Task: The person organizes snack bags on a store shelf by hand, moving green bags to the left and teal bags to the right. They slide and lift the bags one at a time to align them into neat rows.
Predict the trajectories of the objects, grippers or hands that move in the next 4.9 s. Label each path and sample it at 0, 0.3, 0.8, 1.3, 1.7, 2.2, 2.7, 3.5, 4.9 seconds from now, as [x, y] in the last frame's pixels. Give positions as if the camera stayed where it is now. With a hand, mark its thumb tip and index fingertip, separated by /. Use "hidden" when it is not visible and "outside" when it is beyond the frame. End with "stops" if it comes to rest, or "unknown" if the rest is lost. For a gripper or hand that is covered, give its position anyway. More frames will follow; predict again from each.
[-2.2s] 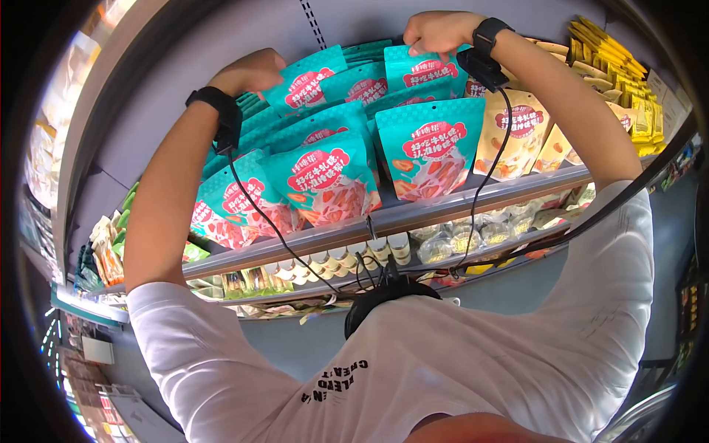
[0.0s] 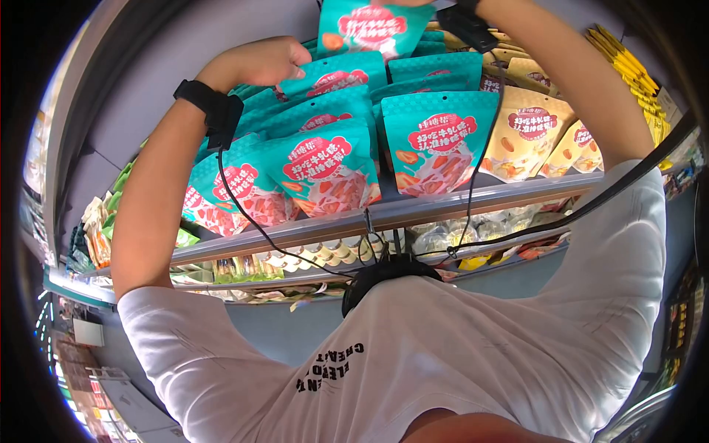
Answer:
teal nougat bag: [372, 27] [344, 57] [328, 36] [318, 74] [335, 58] hidden hidden hidden hidden
teal nougat bag: [335, 80] [313, 90] [319, 83] [311, 90] [314, 88] [322, 76] [322, 76] hidden hidden
left hand: [300, 75]/[281, 72] [298, 91]/[285, 91] [290, 92]/[282, 91] [291, 90]/[279, 89] [287, 94]/[278, 95] [298, 73]/[290, 72] [312, 41]/[311, 41] [391, 42]/[382, 35] [456, 38]/[444, 36]
right hand: [377, 4]/[379, 1] [345, 36]/[344, 37] [329, 14]/[331, 14] [315, 59]/[312, 59] [314, 37]/[319, 30] [392, 40]/[404, 37] [427, 48]/[430, 44] [431, 47]/[436, 48] [473, 68]/[476, 61]

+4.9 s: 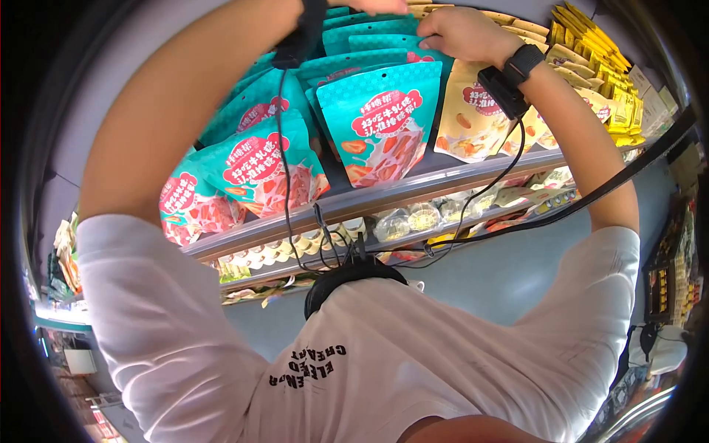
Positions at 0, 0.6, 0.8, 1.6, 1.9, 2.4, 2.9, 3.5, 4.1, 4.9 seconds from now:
teal nougat bag: [397, 47] [396, 38] [389, 31] [385, 32] hidden hidden hidden hidden hidden hidden
left hand: [405, 13]/[392, 12] [312, 66]/[323, 40] [322, 59]/[326, 49] [336, 39]/[329, 39] [359, 68]/[359, 60] [391, 49]/[380, 48] [398, 37]/[396, 43] [226, 56]/[236, 38] [178, 230]/[146, 202] [156, 199]/[144, 177]
right hand: [426, 44]/[429, 37] [422, 13]/[419, 15] [422, 11]/[425, 16] [417, 30]/[420, 26] [394, 99]/[374, 69] [393, 93]/[377, 70] [404, 94]/[388, 70] [393, 69]/[394, 39] [272, 31]/[297, 21] [222, 130]/[207, 115]

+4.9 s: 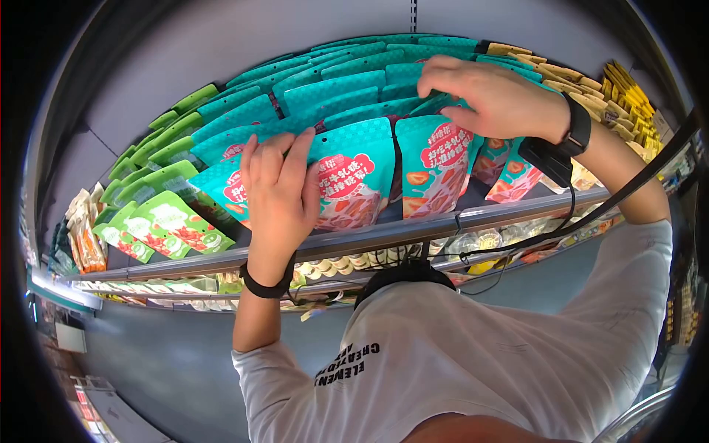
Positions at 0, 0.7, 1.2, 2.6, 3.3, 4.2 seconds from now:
teal nougat bag: [343, 179] [346, 186] [361, 175] [346, 174] stops
left hand: [310, 168]/[310, 133] [305, 167]/[312, 143] [324, 148]/[335, 138] [321, 128]/[326, 117] [307, 124]/[329, 122] [331, 145]/[329, 124]
right hand: [449, 119]/[440, 97] [464, 124]/[462, 112] [465, 132]/[470, 119] [466, 124]/[484, 118] [437, 88]/[441, 82] [436, 74]/[440, 67]

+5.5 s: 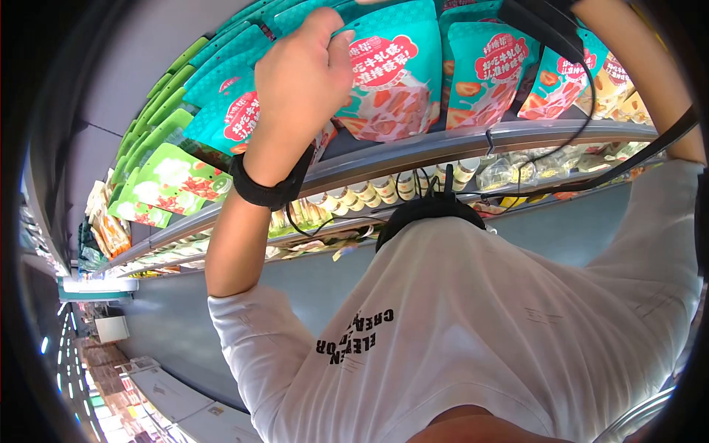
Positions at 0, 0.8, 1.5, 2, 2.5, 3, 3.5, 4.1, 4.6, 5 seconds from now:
teal nougat bag: [233, 120] [275, 121] [268, 122] [262, 139] [257, 134] [256, 135] [251, 131] [201, 119] stops
teal nougat bag: hidden hidden [281, 76] [281, 76] [283, 69] [334, 9] outside [409, 1] hidden hidden
teal nougat bag: hidden hidden hidden hidden hidden hidden hidden [331, 8] [371, 1] [373, 6]

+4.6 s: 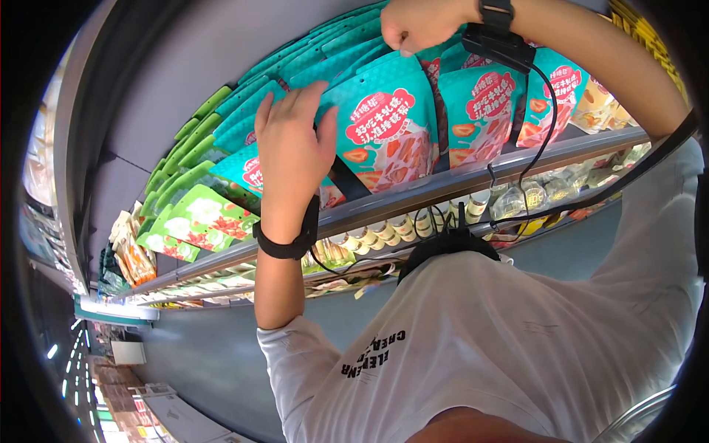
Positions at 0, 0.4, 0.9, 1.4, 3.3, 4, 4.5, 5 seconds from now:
teal nougat bag: [382, 124] [380, 129] [380, 131] [379, 131] [374, 133] [368, 141] [383, 135] [384, 136]
teal nougat bag: [371, 58] [373, 63] [365, 65] [357, 74] [365, 46] [377, 59] hidden hidden
left hand: [332, 109]/[324, 84] [325, 114]/[313, 91] [336, 114]/[326, 105] [332, 114]/[323, 102] [320, 109]/[310, 104] [342, 123]/[331, 109] [354, 113]/[347, 111] [355, 116]/[346, 110]
right hand: [412, 55]/[417, 46] [379, 46]/[385, 40] [358, 47]/[366, 41] [349, 62]/[355, 58] [408, 19]/[409, 11] [401, 63]/[406, 49] [379, 63]/[384, 50] [368, 78]/[375, 66]

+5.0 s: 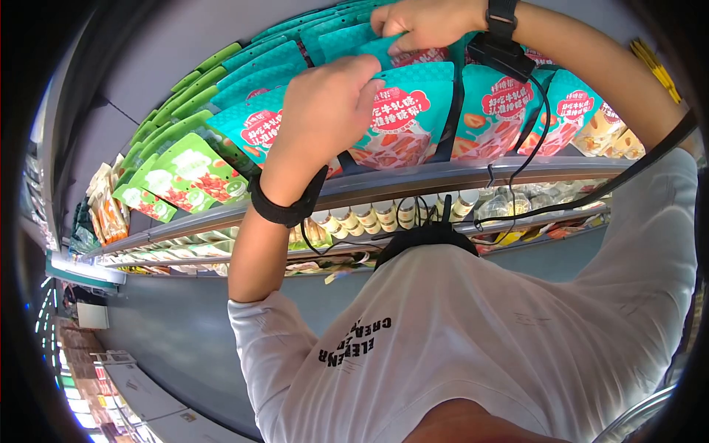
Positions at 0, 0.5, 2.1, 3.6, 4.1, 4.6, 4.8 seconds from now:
teal nougat bag: [412, 53] [395, 50] hidden [341, 42] stops
right hand: [394, 56]/[401, 47] [385, 39]/[400, 37] unknown

